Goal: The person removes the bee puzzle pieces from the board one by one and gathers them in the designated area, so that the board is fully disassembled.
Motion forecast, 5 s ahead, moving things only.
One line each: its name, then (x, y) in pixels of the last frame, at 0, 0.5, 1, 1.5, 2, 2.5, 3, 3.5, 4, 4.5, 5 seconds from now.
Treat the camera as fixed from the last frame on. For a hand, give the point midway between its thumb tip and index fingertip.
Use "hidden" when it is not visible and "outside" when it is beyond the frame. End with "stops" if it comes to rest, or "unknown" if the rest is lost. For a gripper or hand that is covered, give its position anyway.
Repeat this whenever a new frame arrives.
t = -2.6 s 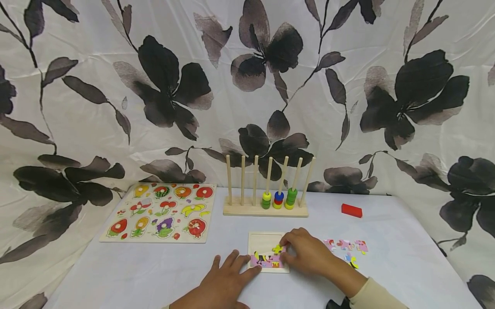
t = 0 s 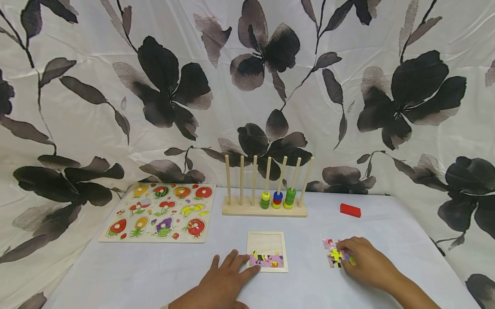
yellow bee-head puzzle piece: (336, 255) (347, 256) (360, 257) (364, 261) stops
right hand: (331, 254) (342, 256) (355, 257) (359, 260) (358, 261) (356, 260) (329, 252) (302, 250) (278, 253) (262, 251) (254, 254)

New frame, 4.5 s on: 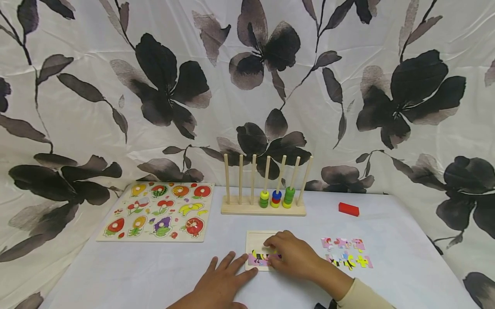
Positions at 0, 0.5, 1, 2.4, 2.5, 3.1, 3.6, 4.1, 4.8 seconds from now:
pink corner puzzle piece with bee tail: (254, 258) (254, 258) (255, 258) (255, 258) (255, 257) (264, 257) (274, 258) (285, 257) (300, 259)
right hand: (260, 251) (253, 253) (250, 255) (249, 256) (249, 255) (260, 255) (269, 255) (280, 255) (295, 257)

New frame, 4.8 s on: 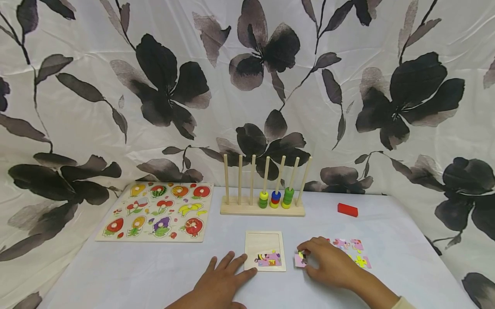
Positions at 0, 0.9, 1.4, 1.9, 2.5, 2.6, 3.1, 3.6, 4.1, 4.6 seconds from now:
pink corner puzzle piece with bee tail: (299, 259) (314, 262) (324, 266) (333, 270) (337, 277) (337, 278) (337, 278) hidden hidden hidden
right hand: (294, 258) (308, 260) (318, 264) (327, 268) (331, 277) (331, 278) (330, 273) (307, 263) (281, 262) (268, 258)

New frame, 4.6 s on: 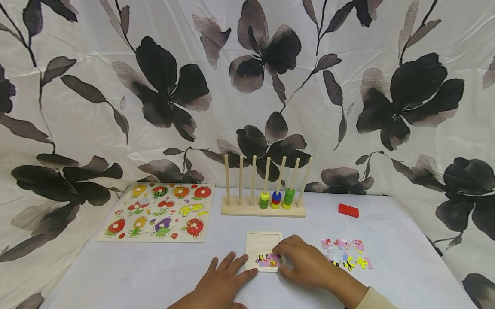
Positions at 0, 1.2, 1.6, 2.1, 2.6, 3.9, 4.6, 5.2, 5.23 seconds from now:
pink edge puzzle piece with bee stripes: (265, 260) (265, 260) (264, 261) (264, 262) (264, 261) (263, 261) (263, 263) (276, 262) (277, 262)
right hand: (269, 259) (260, 262) (261, 262) (260, 262) (261, 262) (259, 261) (259, 265) (271, 262) (273, 262)

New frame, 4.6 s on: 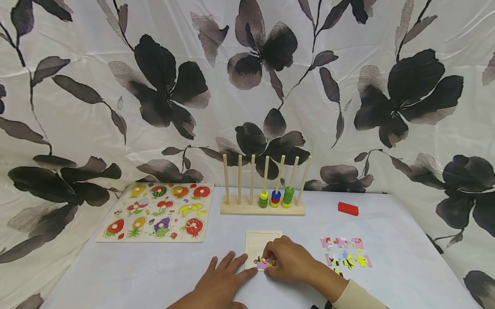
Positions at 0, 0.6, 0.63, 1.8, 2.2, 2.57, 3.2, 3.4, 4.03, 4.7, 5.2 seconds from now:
pink edge puzzle piece with bee stripes: (262, 263) (276, 261) (276, 261) (312, 263) (323, 265) (334, 266) (347, 268) (349, 269) (355, 276) stops
right hand: (259, 264) (271, 262) (272, 262) (307, 262) (318, 265) (326, 267) (338, 268) (342, 269) (348, 276) (346, 279) (342, 276)

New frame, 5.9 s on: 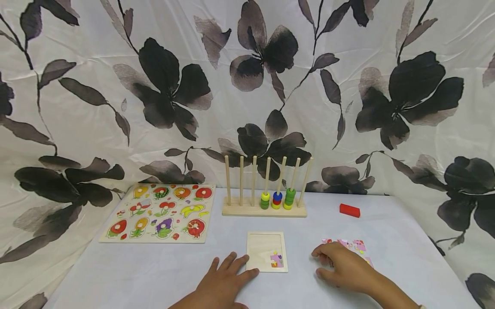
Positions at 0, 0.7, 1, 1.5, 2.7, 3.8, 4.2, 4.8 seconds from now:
pink corner puzzle piece with orange patch: (277, 261) (277, 261) (277, 261) (277, 261) (277, 260) (310, 263) (329, 264) (350, 267)
right hand: (306, 263) (281, 261) (274, 260) (267, 262) (269, 260) (301, 262) (318, 263) (339, 266)

